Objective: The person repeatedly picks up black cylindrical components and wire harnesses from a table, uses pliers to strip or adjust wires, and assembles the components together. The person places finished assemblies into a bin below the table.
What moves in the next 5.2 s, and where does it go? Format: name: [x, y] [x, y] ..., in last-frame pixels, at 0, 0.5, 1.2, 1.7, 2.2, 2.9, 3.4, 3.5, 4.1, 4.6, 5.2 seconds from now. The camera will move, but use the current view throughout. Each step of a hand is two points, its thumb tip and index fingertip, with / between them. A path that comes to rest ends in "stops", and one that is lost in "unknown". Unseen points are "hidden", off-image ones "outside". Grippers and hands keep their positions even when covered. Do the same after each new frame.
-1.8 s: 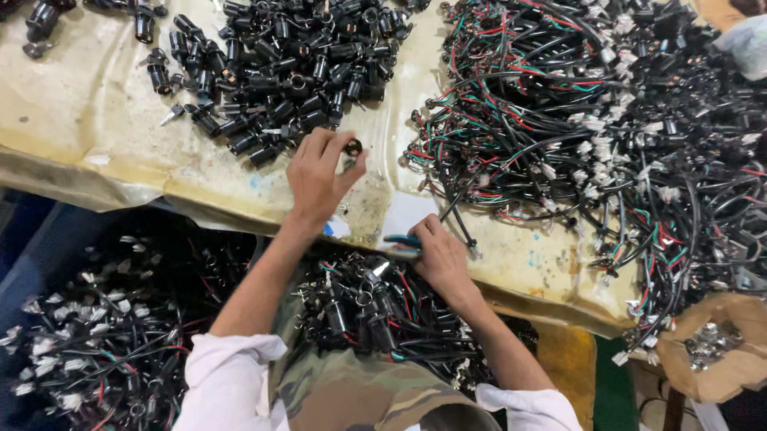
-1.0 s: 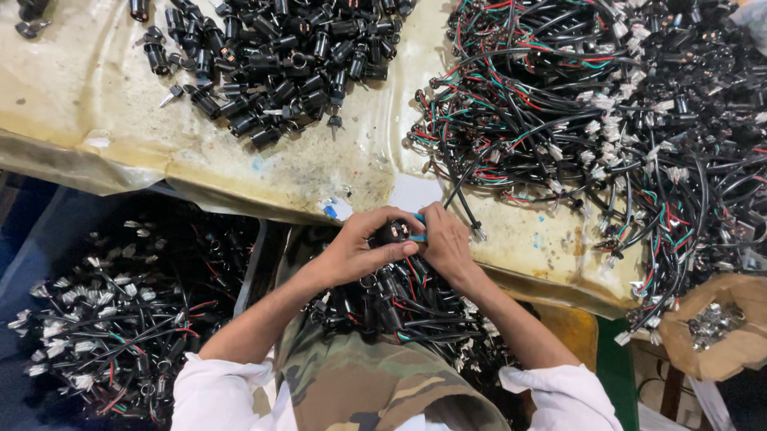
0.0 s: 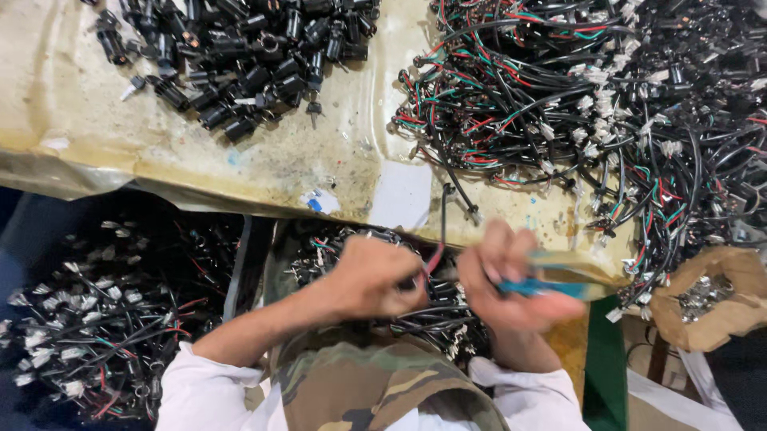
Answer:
blue and yellow handled pliers: [533, 280] [554, 255] [510, 140] [698, 95] [458, 166] [397, 188] [459, 191] [560, 254] [458, 277] [566, 297] [582, 299]
black lock cylinder: [405, 284] [401, 302] hidden hidden hidden hidden hidden hidden hidden hidden hidden
black lock cylinder: hidden hidden hidden hidden outside [366, 122] [383, 209] [398, 232] [408, 280] [436, 308] [452, 336]
black wire harness: [442, 227] [455, 254] hidden hidden hidden hidden hidden hidden hidden hidden hidden
black wire harness: hidden hidden hidden hidden hidden [462, 182] [451, 193] [448, 196] [428, 216] [442, 236] [456, 273]
bunch of black lock cylinders: hidden hidden outside [354, 53] [309, 130] stops
left hand: [419, 282]/[401, 277] [410, 324]/[412, 302] outside [382, 78]/[368, 43] [406, 23]/outside [393, 145]/[384, 109] [404, 226]/[407, 207] [412, 253]/[420, 235] [418, 307]/[417, 283] [442, 319]/[431, 298] [456, 355]/[438, 328]
right hand: [538, 272]/[495, 266] [566, 273]/[521, 262] [496, 140]/[510, 124] [670, 104]/[649, 100] [446, 160]/[447, 148] [403, 207]/[396, 176] [425, 201]/[438, 189] [460, 238]/[470, 219] [433, 281]/[434, 270] [614, 330]/[531, 306] [637, 325]/[546, 333]

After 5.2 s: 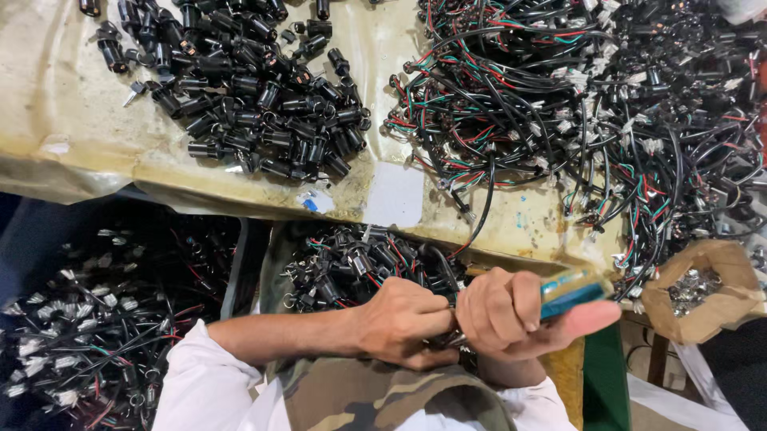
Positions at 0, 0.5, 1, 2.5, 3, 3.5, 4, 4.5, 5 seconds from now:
blue and yellow handled pliers: [566, 293] [512, 267] [452, 275] [391, 209] [396, 205] [430, 234] [521, 309] [465, 155] [391, 204]
black lock cylinder: [443, 335] [383, 335] hidden hidden hidden hidden hidden hidden hidden
black lock cylinder: hidden hidden hidden [352, 219] [364, 227] [383, 250] [420, 318] hidden hidden
black lock cylinder: hidden hidden hidden [355, 111] [355, 111] [355, 111] [355, 111] [355, 111] [361, 134]
black wire harness: [446, 273] [417, 313] hidden hidden hidden hidden hidden hidden hidden
black wire harness: hidden hidden hidden hidden [447, 156] [389, 185] [421, 239] hidden hidden
left hand: [448, 353]/[430, 327] [371, 347]/[395, 330] [356, 150]/[373, 129] [350, 228]/[361, 226] [383, 240]/[380, 224] [398, 266]/[390, 248] [439, 329]/[419, 308] [358, 294]/[398, 267] [369, 155]/[360, 130]
right hand: [617, 316]/[532, 327] [480, 278]/[487, 262] [465, 271]/[450, 255] [393, 220]/[395, 199] [388, 211]/[400, 198] [394, 250]/[404, 241] [529, 336]/[485, 325] [462, 162]/[468, 146] [390, 223]/[395, 196]

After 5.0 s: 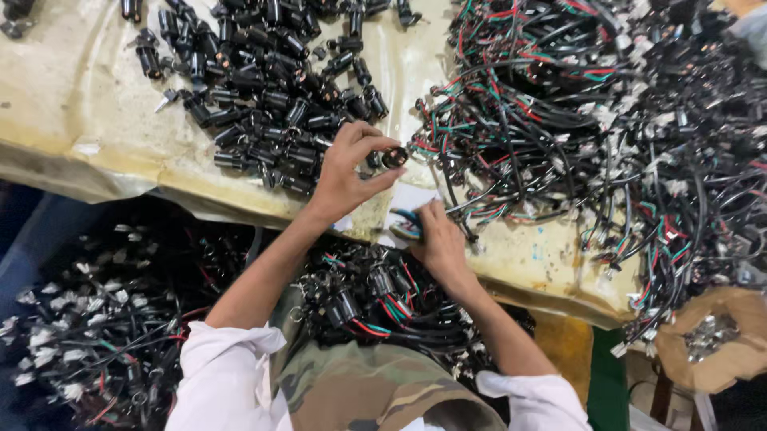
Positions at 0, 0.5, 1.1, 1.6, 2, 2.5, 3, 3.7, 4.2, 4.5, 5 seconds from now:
blue and yellow handled pliers: [407, 223] [477, 244] [574, 316] [552, 288] [521, 241] [608, 195] [402, 228] [458, 264] [560, 306] [565, 247] [523, 222]
black lock cylinder: [389, 157] [396, 242] [430, 305] [450, 339] [378, 343] hidden hidden hidden hidden hidden hidden
black lock cylinder: hidden [370, 157] [370, 157] [370, 157] [370, 157] [363, 154] [381, 181] [415, 272] [450, 326] [413, 329] hidden
black wire harness: [470, 204] [465, 223] [458, 253] [449, 260] [451, 326] hidden hidden hidden hidden hidden hidden
black wire harness: hidden hidden hidden hidden hidden hidden [464, 204] [430, 210] [459, 258] [460, 305] hidden
left hand: [393, 175]/[387, 151] [417, 260]/[423, 235] [442, 310]/[436, 301] [455, 357]/[447, 331] [397, 370]/[415, 354] [380, 168]/[358, 154] [394, 193]/[386, 166] [420, 295]/[423, 277] [459, 348]/[437, 325] [422, 349]/[431, 330] [369, 201]/[365, 168]
right hand: [404, 241]/[412, 216] [444, 242]/[448, 234] [591, 347]/[529, 317] [575, 292]/[530, 318] [507, 224]/[514, 234] [552, 189]/[550, 177] [406, 242]/[407, 218] [415, 270]/[434, 254] [562, 314]/[521, 328] [542, 246]/[528, 258] [504, 218]/[511, 206]

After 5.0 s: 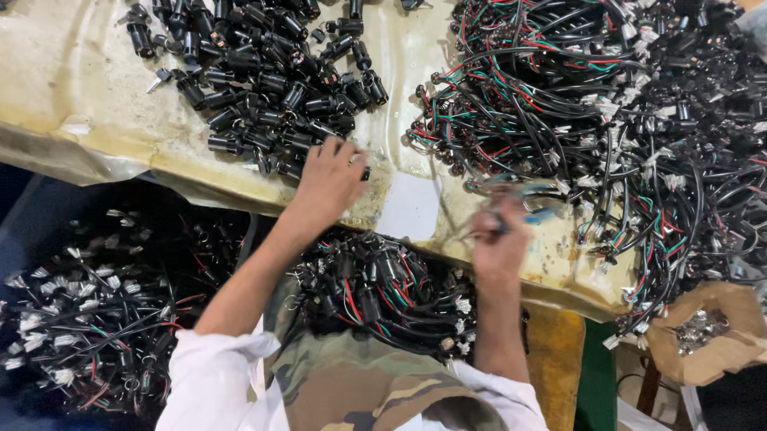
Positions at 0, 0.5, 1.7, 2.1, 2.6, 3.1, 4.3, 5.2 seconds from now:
blue and yellow handled pliers: [523, 210] [426, 201] [571, 306] [585, 251] [469, 192] [492, 194] [571, 297] [513, 183]
black lock cylinder: [358, 172] [385, 213] [455, 323] [432, 326] hidden hidden hidden hidden
black lock cylinder: hidden [378, 88] [378, 88] [378, 88] [377, 81] [384, 80] [435, 278] hidden
black wire harness: [461, 225] [485, 198] [464, 253] [466, 288] hidden hidden hidden hidden
black wire harness: hidden hidden hidden hidden hidden [539, 205] [445, 222] [435, 329]
left hand: [367, 189]/[362, 155] [408, 227]/[384, 198] [450, 340]/[438, 313] [433, 347]/[445, 335] [361, 106]/[378, 88] [393, 116]/[387, 93] [441, 289]/[438, 275] [395, 347]/[426, 335]
right hand: [504, 206]/[511, 194] [424, 215]/[433, 190] [619, 333]/[540, 323] [580, 246]/[550, 250] [466, 212]/[469, 188] [484, 203]/[496, 190] [515, 305]/[507, 285] [514, 185]/[525, 185]

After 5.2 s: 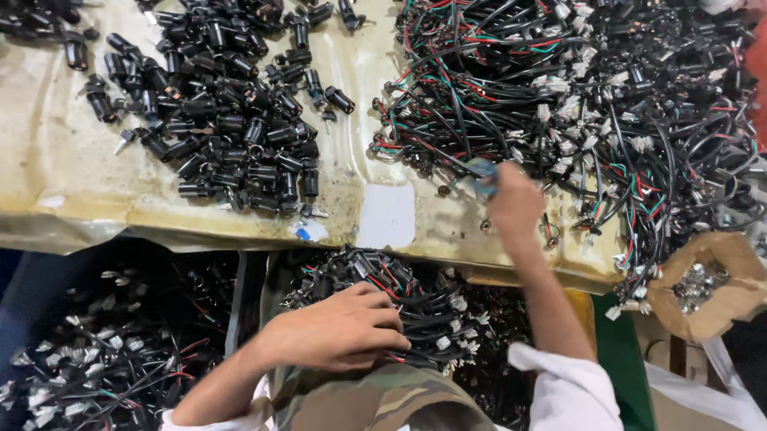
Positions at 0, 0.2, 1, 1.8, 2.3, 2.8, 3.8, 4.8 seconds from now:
blue and yellow handled pliers: [483, 177] [562, 165] [516, 230] [424, 212] [466, 231] [470, 195] [472, 165] [544, 111]
bunch of wire harnesses: [491, 84] [491, 84] [491, 84] [509, 96] [495, 150] [476, 123] stops
left hand: [380, 360]/[408, 342] [377, 366]/[410, 345] [367, 361]/[416, 335] [528, 106]/[517, 74] [487, 182]/[506, 157] [517, 88]/[513, 67] [356, 96]/[324, 60] [341, 152]/[331, 135]
right hand: [485, 178]/[494, 177] [532, 159]/[553, 165] [515, 226]/[517, 222] [422, 218]/[428, 207] [469, 224]/[478, 212] [468, 191]/[481, 181] [457, 164]/[479, 151] [506, 133]/[492, 136]

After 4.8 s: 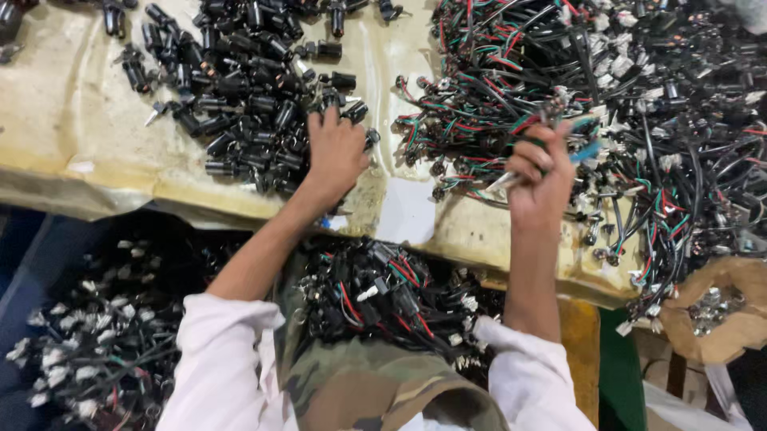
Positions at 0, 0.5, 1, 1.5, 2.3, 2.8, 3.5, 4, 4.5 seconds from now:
blue and yellow handled pliers: [573, 144] [407, 235] [421, 243] [481, 315] [469, 290] [558, 304] [427, 187] [412, 236] [491, 233]
black lock cylinder: [367, 140] [385, 210] [389, 251] [428, 316] [419, 293] [444, 348] hidden hidden hidden
black lock cylinder: hidden [366, 128] [366, 128] [366, 128] [366, 128] [366, 128] [366, 128] [375, 126] [410, 238]
black wire harness: [527, 138] [437, 312] [456, 330] [483, 357] [430, 235] [450, 271] [446, 320] hidden hidden
black wire harness: hidden hidden hidden hidden hidden hidden hidden [507, 220] [469, 232]
left hand: [367, 165]/[359, 147] [385, 221]/[386, 188] [392, 257]/[405, 255] [433, 335]/[432, 313] [438, 321]/[432, 296] [452, 369]/[429, 342] [378, 386]/[421, 360] [380, 141]/[375, 123] [428, 263]/[429, 241]
right hand: [533, 161]/[519, 163] [420, 248]/[419, 218] [411, 245]/[429, 238] [447, 327]/[452, 315] [430, 291]/[455, 280] [591, 334]/[525, 350] [415, 197]/[432, 190] [423, 237]/[425, 214] [460, 237]/[470, 232]

